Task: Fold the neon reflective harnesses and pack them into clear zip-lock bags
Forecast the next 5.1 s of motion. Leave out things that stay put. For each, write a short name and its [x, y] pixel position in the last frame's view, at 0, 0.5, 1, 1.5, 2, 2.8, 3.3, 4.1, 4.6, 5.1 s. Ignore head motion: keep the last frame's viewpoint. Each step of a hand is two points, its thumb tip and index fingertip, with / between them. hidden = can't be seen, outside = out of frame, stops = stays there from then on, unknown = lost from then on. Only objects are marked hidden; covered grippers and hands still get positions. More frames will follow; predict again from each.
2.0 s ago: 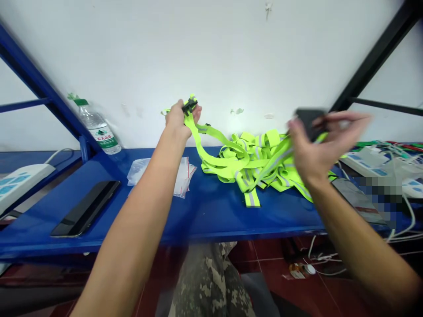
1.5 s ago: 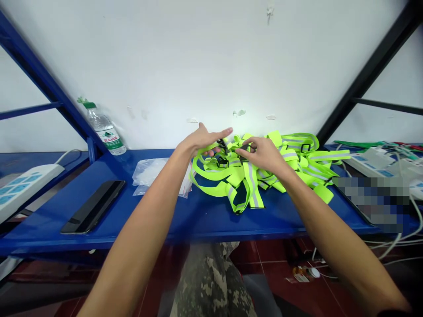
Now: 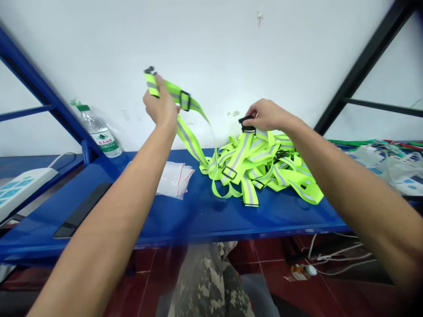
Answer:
neon yellow reflective harness: [221, 161] [233, 131] [226, 164] [226, 169] [229, 165] [222, 169] [221, 168] [220, 168] [220, 166] [219, 170]
right hand: [239, 117]/[246, 115] [275, 51]/[282, 64] [233, 149]/[243, 143] [233, 168]/[237, 154] [242, 144]/[244, 144] [237, 158]/[237, 161] [236, 162]/[234, 166] [235, 164]/[231, 168] [233, 165]/[230, 169] [233, 168]/[224, 168]

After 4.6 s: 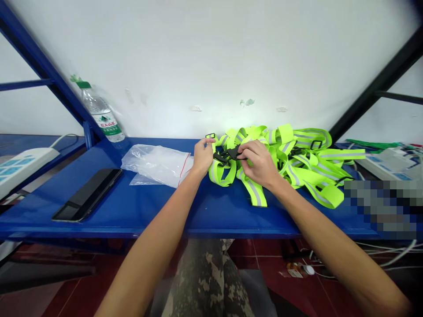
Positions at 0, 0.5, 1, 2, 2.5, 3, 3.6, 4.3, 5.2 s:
neon yellow reflective harness: [228, 158] [226, 162] [233, 155] [268, 138] [234, 150] [235, 157] [234, 158] [232, 150] [221, 152]
left hand: [211, 145]/[216, 142] [221, 145]/[224, 143] [227, 137]/[223, 152] [201, 132]/[200, 137] [201, 133]/[197, 130] [215, 137]/[214, 135] [222, 141]/[221, 133] [227, 126]/[219, 126] [225, 105]/[227, 104]
right hand: [244, 158]/[239, 162] [243, 162]/[233, 160] [249, 154]/[238, 147] [340, 56]/[310, 91] [248, 132]/[247, 138] unknown

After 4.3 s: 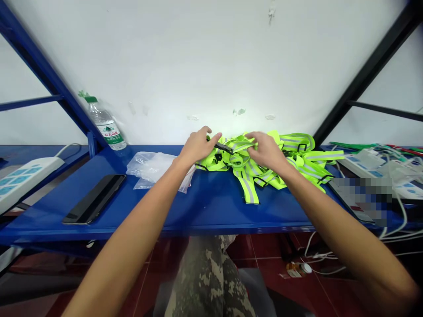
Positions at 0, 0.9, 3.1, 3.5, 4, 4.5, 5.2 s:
neon yellow reflective harness: [226, 155] [216, 157] [232, 147] [225, 148] [239, 143] [214, 172] [219, 156]
left hand: [221, 134]/[214, 134] [218, 118]/[220, 117] [185, 124]/[190, 116] [180, 131]/[184, 126] [200, 136]/[194, 138] [206, 129]/[202, 133] [215, 150]/[217, 130]
right hand: [248, 150]/[240, 140] [227, 151]/[234, 128] [274, 131]/[277, 130] [279, 129]/[279, 119] [320, 89]/[323, 105] [221, 144]/[231, 140] [237, 140]/[236, 143]

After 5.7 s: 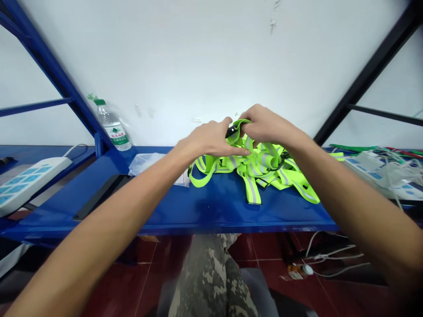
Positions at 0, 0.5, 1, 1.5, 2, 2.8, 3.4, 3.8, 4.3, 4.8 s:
neon yellow reflective harness: [223, 158] [223, 147] [217, 132] [217, 148] [223, 175] [222, 167] [224, 171] [214, 167] stops
left hand: [240, 151]/[231, 128] [209, 143]/[218, 137] [206, 118]/[203, 117] unknown
right hand: [241, 135]/[237, 137] [252, 144]/[256, 144] [251, 127]/[261, 126] [245, 138]/[241, 137] [251, 192]/[244, 177] [251, 186]/[240, 178] [268, 173]/[260, 174] [234, 175]/[218, 170] [225, 184]/[219, 166] [224, 186]/[216, 182]

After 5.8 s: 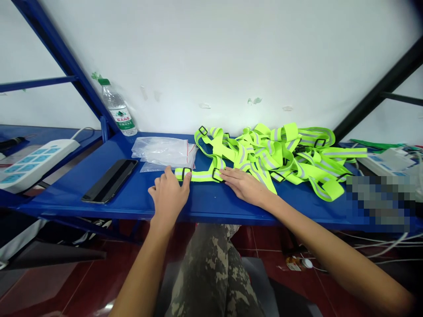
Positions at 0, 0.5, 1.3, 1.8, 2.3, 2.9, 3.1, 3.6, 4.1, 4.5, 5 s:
neon yellow reflective harness: [214, 165] [219, 155] [221, 162] [219, 159] [219, 160] [219, 161] [217, 160] [218, 160] [219, 159] [217, 157] [219, 161]
left hand: [187, 174]/[171, 168] [233, 169]/[232, 161] [223, 182]/[233, 172] [230, 186]/[229, 172] [229, 181]/[226, 170] [227, 174]/[221, 180] [226, 170]/[221, 177] [223, 169]/[222, 170] [219, 167]/[218, 164] [224, 166]/[220, 169] [216, 157]/[214, 169]
right hand: [227, 184]/[217, 178] [228, 184]/[221, 184] [232, 184]/[233, 178] [233, 183]/[232, 178] [234, 182]/[229, 172] [233, 173]/[227, 171] [232, 172]/[227, 169] [232, 173]/[226, 168] [224, 189]/[219, 175] [223, 180]/[221, 177] [224, 171]/[223, 176]

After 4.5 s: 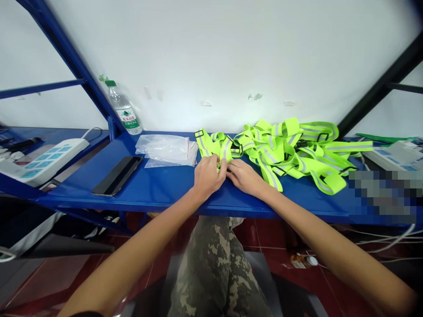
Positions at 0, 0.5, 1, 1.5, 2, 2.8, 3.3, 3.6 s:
neon yellow reflective harness: [217, 151] [219, 156] [220, 155] [215, 150] [221, 159] [228, 157] [231, 161] [229, 163]
left hand: [224, 160]/[220, 163] [217, 151]/[215, 164] [217, 156]/[216, 154] [222, 166]/[223, 165] [219, 157]/[219, 157] [223, 152]/[221, 161] stops
right hand: [224, 173]/[222, 171] [225, 165]/[224, 170] [224, 162]/[227, 168] [223, 163]/[225, 168] [222, 183]/[220, 171] [229, 164]/[229, 160] [229, 160]/[231, 164] [229, 161]/[232, 165]

